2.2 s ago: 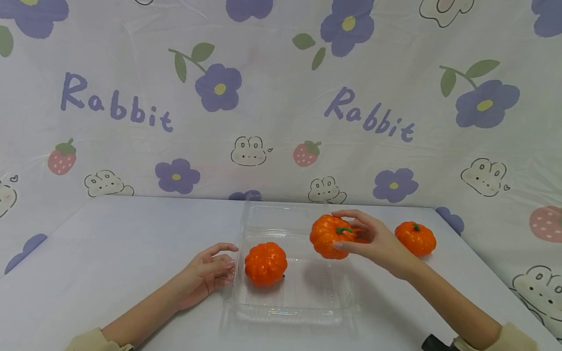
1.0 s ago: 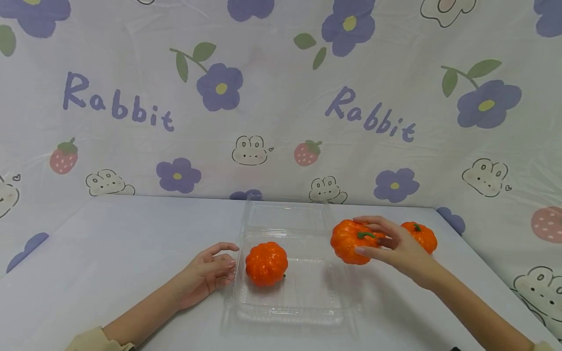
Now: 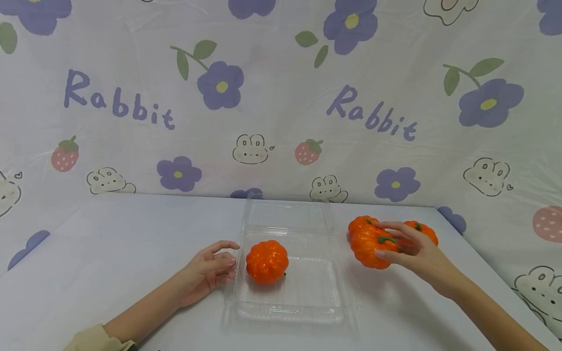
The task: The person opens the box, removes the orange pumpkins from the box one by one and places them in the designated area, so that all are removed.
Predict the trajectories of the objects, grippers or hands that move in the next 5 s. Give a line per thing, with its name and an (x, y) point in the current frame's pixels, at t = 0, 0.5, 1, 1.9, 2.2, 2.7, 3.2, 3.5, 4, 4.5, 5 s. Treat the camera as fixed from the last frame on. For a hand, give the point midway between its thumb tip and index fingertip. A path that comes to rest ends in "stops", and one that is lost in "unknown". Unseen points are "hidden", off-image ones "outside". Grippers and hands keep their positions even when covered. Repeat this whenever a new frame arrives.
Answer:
orange toy pumpkin: (375, 247) (380, 250) (382, 253) (385, 261) (384, 264) (384, 269) stops
right hand: (373, 230) (378, 234) (380, 237) (380, 243) (380, 246) (379, 250) (379, 252) (379, 252) (380, 251) (385, 247) (390, 243)

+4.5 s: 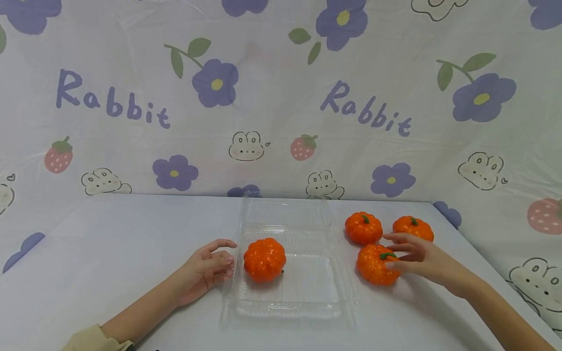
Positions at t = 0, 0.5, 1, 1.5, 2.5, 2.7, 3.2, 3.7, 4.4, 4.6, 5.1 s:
right hand: (381, 243) (385, 238) (389, 233) (387, 226) (345, 221) (341, 221) (325, 223) (310, 226) (293, 230) (289, 231) (282, 238)

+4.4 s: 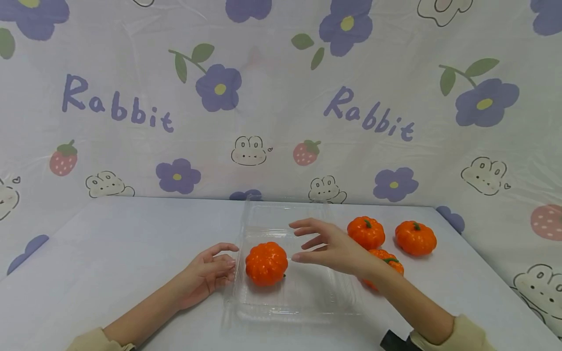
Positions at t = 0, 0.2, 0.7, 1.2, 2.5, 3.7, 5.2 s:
orange toy pumpkin: (266, 264) (266, 264) (266, 264) (266, 264) (272, 261) (285, 260) (297, 263)
right hand: (295, 234) (291, 236) (284, 242) (277, 248) (277, 246) (291, 248) (302, 247)

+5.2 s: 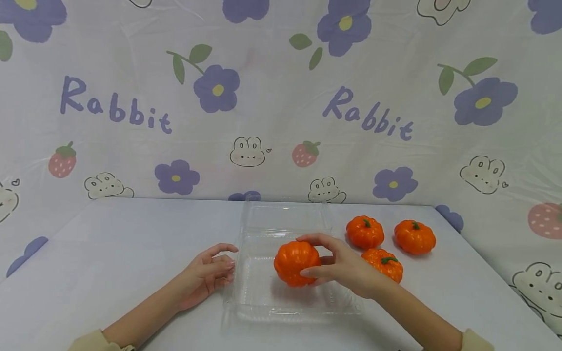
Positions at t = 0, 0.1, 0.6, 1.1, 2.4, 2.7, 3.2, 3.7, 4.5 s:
orange toy pumpkin: (297, 263) (298, 263) (302, 261) (306, 263) (315, 265) (319, 262) (323, 264) (327, 264) (345, 262)
right hand: (301, 247) (303, 248) (307, 249) (310, 240) (319, 240) (325, 243) (325, 247) (330, 248) (348, 247)

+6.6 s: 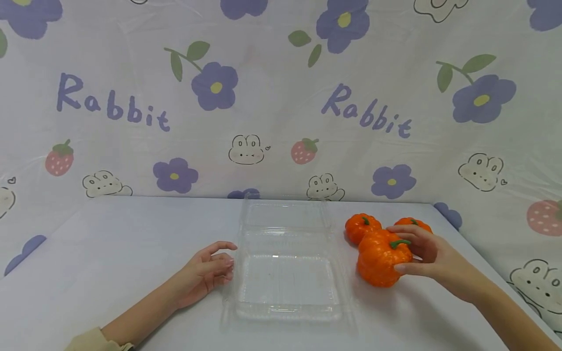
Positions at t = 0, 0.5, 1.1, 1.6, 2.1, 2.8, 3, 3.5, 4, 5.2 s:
orange toy pumpkin: (385, 253) (395, 250) (406, 249) (416, 249) (425, 250) (430, 256) (431, 259) (432, 264) (435, 268) (438, 273)
right hand: (386, 239) (395, 236) (406, 236) (415, 236) (422, 236) (428, 243) (429, 245) (429, 250) (428, 254) (430, 257)

